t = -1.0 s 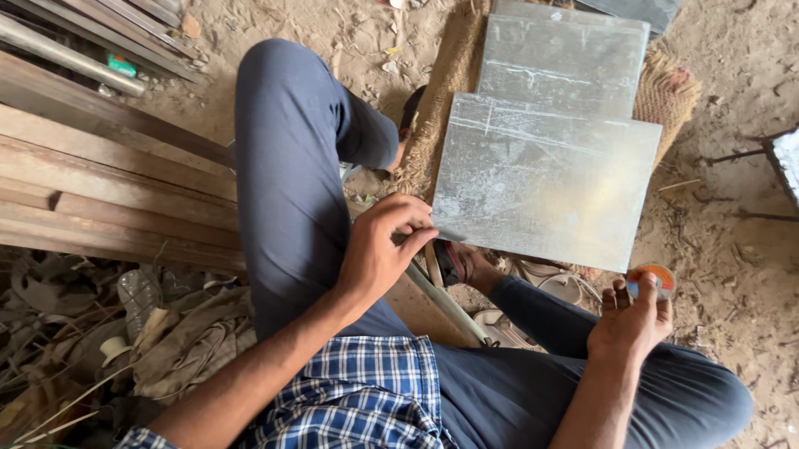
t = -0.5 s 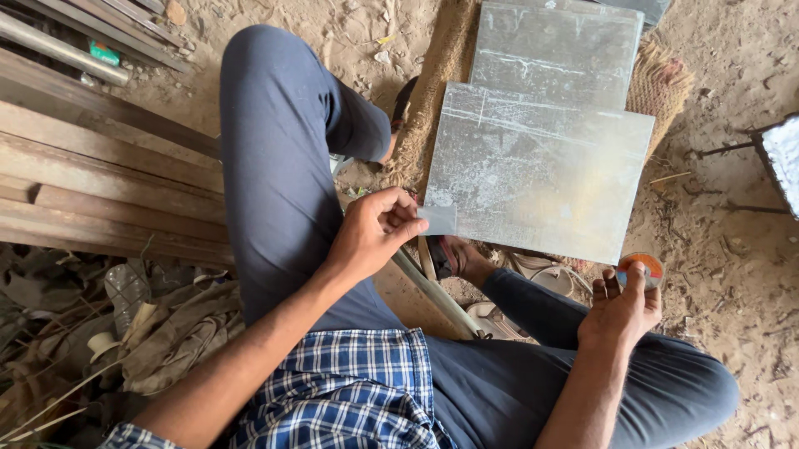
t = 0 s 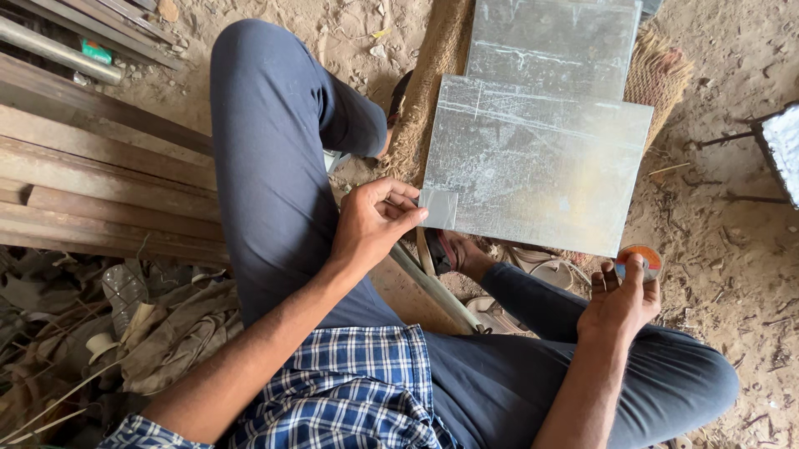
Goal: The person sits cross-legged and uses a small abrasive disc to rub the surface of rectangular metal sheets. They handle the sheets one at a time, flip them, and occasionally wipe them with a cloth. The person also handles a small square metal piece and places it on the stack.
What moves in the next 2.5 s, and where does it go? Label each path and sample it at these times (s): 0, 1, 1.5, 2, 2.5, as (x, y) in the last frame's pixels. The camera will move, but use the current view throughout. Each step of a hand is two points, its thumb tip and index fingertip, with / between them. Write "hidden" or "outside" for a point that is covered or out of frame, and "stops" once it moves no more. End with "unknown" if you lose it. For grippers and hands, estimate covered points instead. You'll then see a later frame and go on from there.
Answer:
left hand: (425, 213)/(419, 195) (424, 206)/(420, 199) (424, 204)/(420, 199) (426, 200)/(425, 203) (413, 191)/(428, 205)

